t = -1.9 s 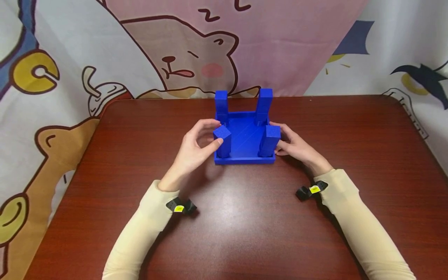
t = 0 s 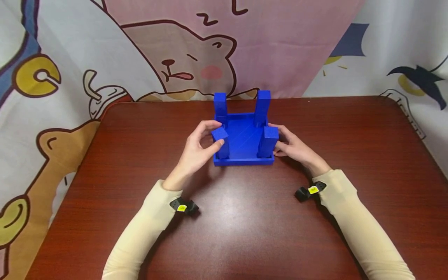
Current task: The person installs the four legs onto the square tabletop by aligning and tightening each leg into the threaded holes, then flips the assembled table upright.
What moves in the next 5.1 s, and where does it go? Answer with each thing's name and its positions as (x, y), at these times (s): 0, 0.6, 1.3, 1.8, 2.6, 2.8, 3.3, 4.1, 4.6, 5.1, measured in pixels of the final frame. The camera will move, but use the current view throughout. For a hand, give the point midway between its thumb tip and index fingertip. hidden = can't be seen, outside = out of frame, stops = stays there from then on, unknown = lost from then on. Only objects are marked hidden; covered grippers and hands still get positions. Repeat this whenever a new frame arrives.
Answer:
blue square table leg: (221, 143) (222, 143) (221, 143) (221, 143) (220, 143) (220, 143) (221, 144) (221, 141) (221, 130) (214, 118)
left hand: (227, 133) (227, 134) (224, 132) (224, 137) (225, 136) (226, 137) (227, 138) (225, 132) (222, 114) (216, 96)

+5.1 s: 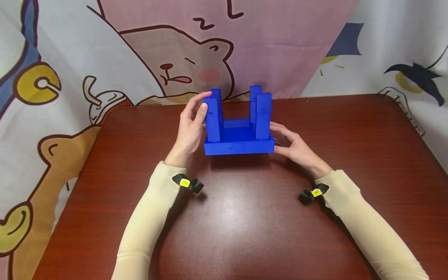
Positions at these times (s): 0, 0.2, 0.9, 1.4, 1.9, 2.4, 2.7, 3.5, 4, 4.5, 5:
blue square table leg: (212, 120) (210, 116) (211, 112) (212, 105) (216, 102) (214, 95) (213, 95) (212, 95) hidden hidden hidden
blue square tabletop with legs: (239, 138) (237, 137) (236, 135) (237, 131) (243, 128) (242, 128) (242, 130) (240, 131) (239, 127) (239, 121) (239, 116)
left hand: (214, 98) (210, 93) (212, 140) (213, 133) (218, 131) (217, 125) (216, 123) (210, 121) (208, 114) (213, 115) (214, 116)
right hand: (272, 138) (271, 136) (272, 132) (271, 129) (276, 125) (275, 122) (274, 125) (279, 119) (276, 115) (274, 112) (273, 110)

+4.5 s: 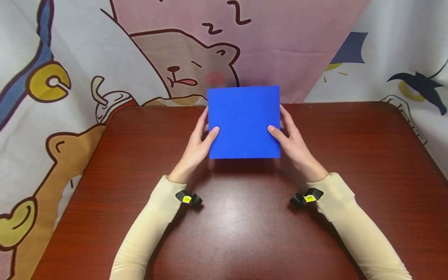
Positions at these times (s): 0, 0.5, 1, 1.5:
blue square tabletop with legs: (244, 123) (244, 118) (243, 112) (242, 112)
right hand: (279, 115) (277, 114) (275, 107) (270, 109)

